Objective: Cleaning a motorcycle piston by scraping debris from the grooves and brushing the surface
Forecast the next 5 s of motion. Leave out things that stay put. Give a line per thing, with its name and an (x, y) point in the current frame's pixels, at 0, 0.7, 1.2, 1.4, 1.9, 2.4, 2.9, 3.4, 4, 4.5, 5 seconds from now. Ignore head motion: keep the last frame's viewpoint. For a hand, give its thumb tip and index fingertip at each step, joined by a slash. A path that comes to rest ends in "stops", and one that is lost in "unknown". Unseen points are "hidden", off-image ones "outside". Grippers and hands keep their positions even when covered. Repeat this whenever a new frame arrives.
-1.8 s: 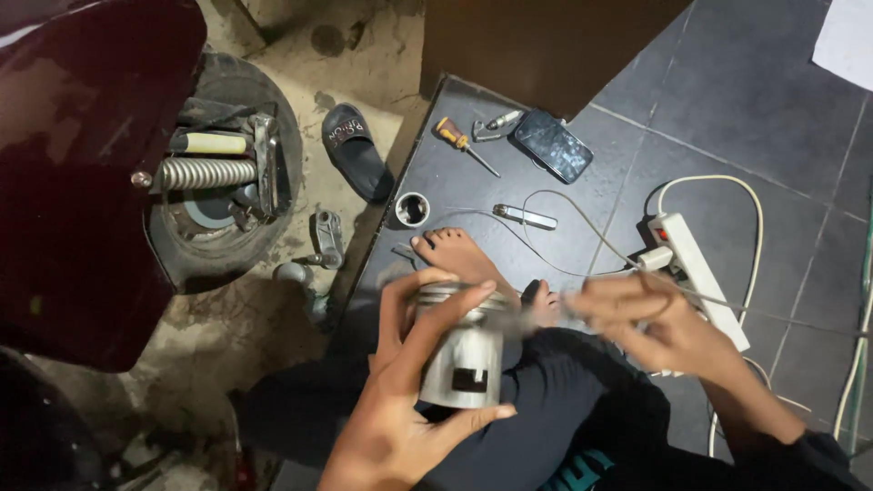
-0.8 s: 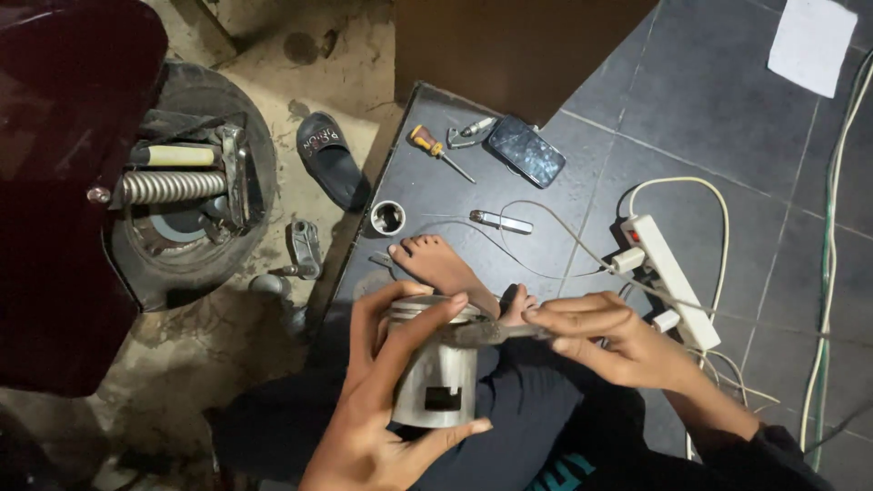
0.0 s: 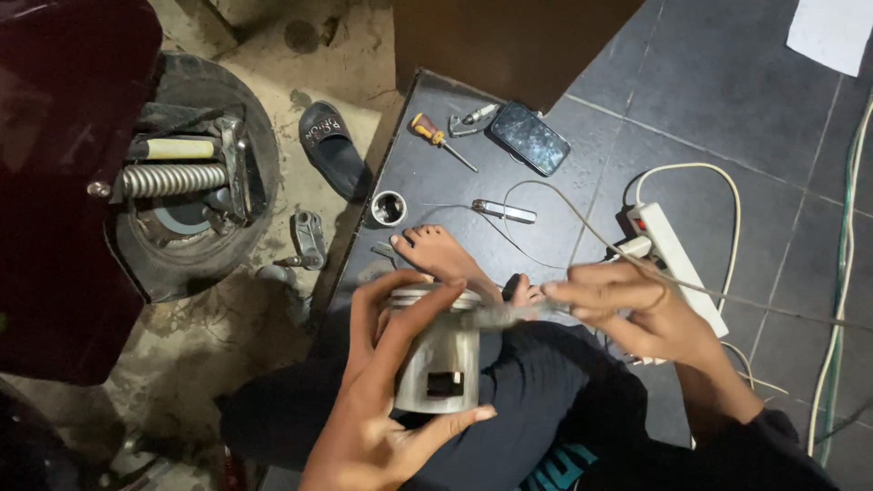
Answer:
silver metal piston: (436, 352) (441, 374) (414, 366) (401, 374) (389, 375) (399, 367) (394, 366) (385, 365) (372, 367) (344, 372) (322, 383)
small gray-handled brush: (521, 314) (552, 328) (528, 343) (510, 310) (506, 326) (515, 316) (513, 326) (507, 339) (498, 325) (490, 279) (475, 264)
left hand: (490, 407)/(459, 291) (496, 445)/(486, 300) (473, 420)/(450, 296) (462, 431)/(435, 297) (448, 445)/(413, 301) (458, 420)/(427, 289) (453, 427)/(418, 292) (440, 423)/(402, 290) (429, 424)/(394, 291) (409, 424)/(362, 291) (391, 442)/(335, 304)
right hand: (568, 333)/(537, 315) (608, 331)/(581, 309) (580, 329)/(549, 314) (567, 321)/(539, 309) (558, 333)/(529, 318) (565, 323)/(540, 301) (558, 326)/(536, 306) (553, 330)/(522, 309) (541, 335)/(513, 324) (536, 317)/(517, 312) (524, 310)/(503, 290)

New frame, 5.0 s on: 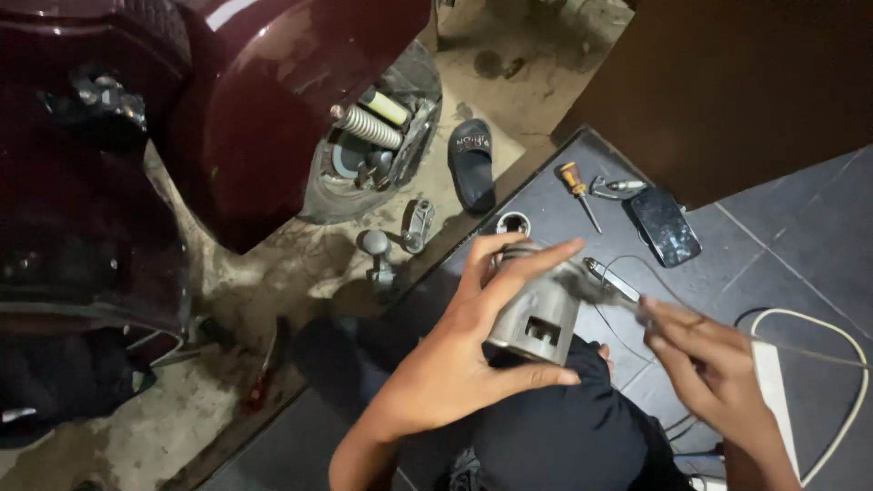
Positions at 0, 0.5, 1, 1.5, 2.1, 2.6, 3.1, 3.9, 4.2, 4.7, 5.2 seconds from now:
silver metal piston: (535, 308) (518, 300) (525, 287) (516, 287) (496, 281) (483, 281) (471, 273) (483, 287) (488, 295) (492, 292) (483, 269)
small gray-handled brush: (617, 299) (611, 285) (620, 286) (627, 307) (576, 344) (554, 326) (548, 300) (543, 262) (567, 308) (542, 313) (512, 313)
left hand: (576, 379)/(576, 253) (559, 374)/(551, 243) (564, 352)/(557, 232) (554, 350)/(546, 232) (533, 341)/(511, 226) (511, 324)/(483, 216) (497, 314)/(465, 218) (502, 328)/(476, 247) (490, 323)/(478, 243) (522, 346)/(494, 240) (485, 321)/(477, 229)
right hand: (649, 358)/(634, 333) (642, 343)/(633, 322) (639, 335)/(632, 303) (636, 335)/(628, 314) (611, 353)/(598, 331) (596, 343)/(579, 310) (587, 334)/(567, 296) (584, 320)/(565, 278) (602, 333)/(562, 282) (579, 333)/(555, 311) (577, 335)/(554, 296)

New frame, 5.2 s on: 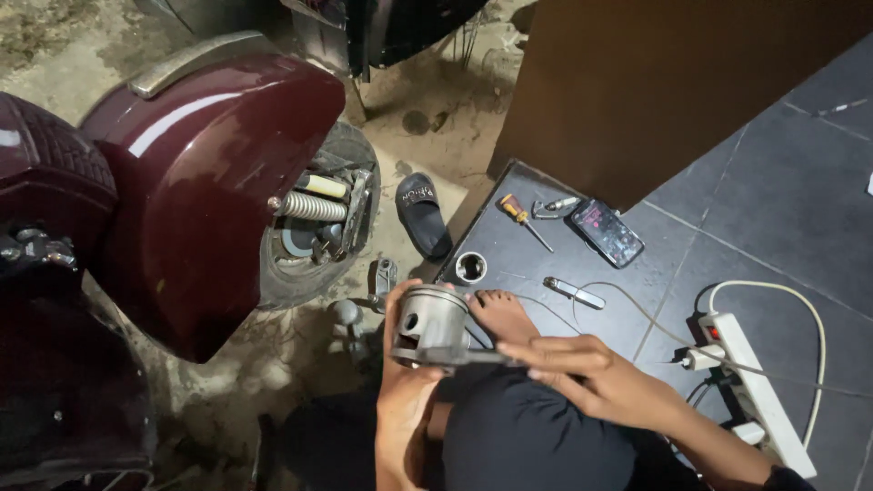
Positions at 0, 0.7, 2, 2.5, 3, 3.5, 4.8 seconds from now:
silver metal piston: (430, 325) (434, 324) (438, 328) (434, 322) (436, 325) (425, 322) (457, 321)
small gray-handled brush: (471, 357) (516, 318) (509, 333) (499, 309) (497, 330) (496, 324) (513, 335)
left hand: (438, 376)/(418, 287) (440, 361)/(418, 273) (444, 375)/(421, 291) (436, 350)/(419, 276) (443, 356)/(433, 281) (416, 344)/(421, 286) (481, 359)/(450, 278)
right hand: (535, 363)/(505, 332) (541, 341)/(514, 309) (540, 345)/(509, 311) (537, 339)/(510, 303) (532, 348)/(506, 312) (535, 346)/(504, 313) (564, 351)/(535, 316)

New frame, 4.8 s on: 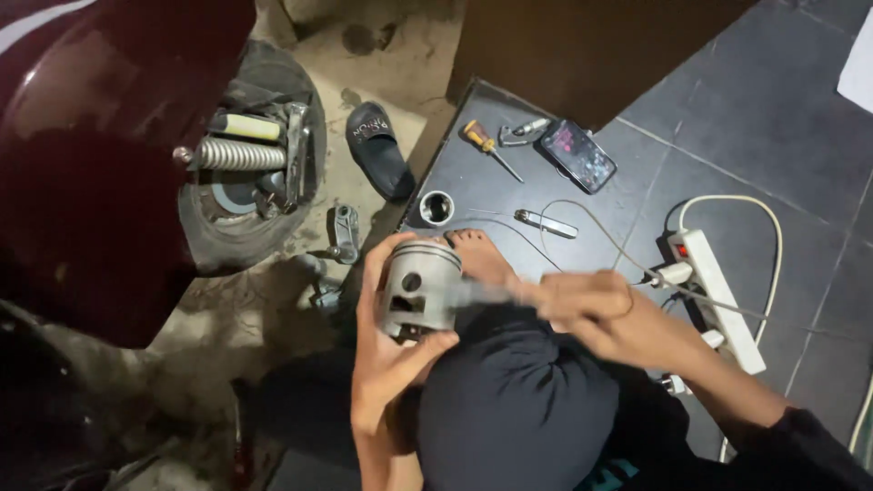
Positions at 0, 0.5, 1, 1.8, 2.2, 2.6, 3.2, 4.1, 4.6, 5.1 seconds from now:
silver metal piston: (421, 289) (462, 329) (437, 330) (448, 330) (450, 322) (457, 317) (451, 318) (448, 308) (447, 304) (454, 306)
small gray-handled brush: (488, 293) (545, 352) (512, 371) (536, 324) (527, 352) (546, 307) (535, 349) (514, 331) (507, 334) (521, 336)
left hand: (454, 334)/(409, 236) (515, 406)/(452, 258) (492, 405)/(418, 257) (506, 407)/(436, 261) (512, 397)/(438, 257) (517, 380)/(446, 252) (511, 375)/(441, 253) (506, 366)/(438, 249) (503, 361)/(441, 245) (513, 366)/(454, 240)
right hand: (545, 306)/(512, 270) (603, 341)/(579, 313) (589, 348)/(553, 319) (588, 342)/(558, 315) (591, 341)/(561, 308) (604, 320)/(578, 291) (584, 339)/(556, 318) (573, 328)/(550, 298) (572, 331)/(544, 305) (578, 330)/(553, 304)

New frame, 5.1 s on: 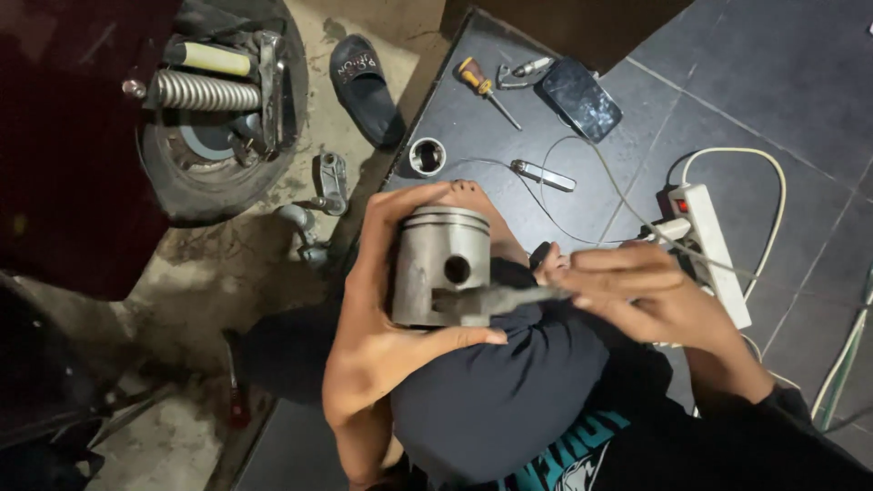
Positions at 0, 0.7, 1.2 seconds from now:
silver metal piston: (442, 267) (444, 269) (459, 272)
small gray-handled brush: (516, 296) (519, 304) (535, 309)
left hand: (506, 333)/(443, 192) (507, 329)/(443, 197) (514, 343)/(463, 194)
right hand: (577, 290)/(552, 263) (580, 280)/(562, 256) (593, 290)/(574, 266)

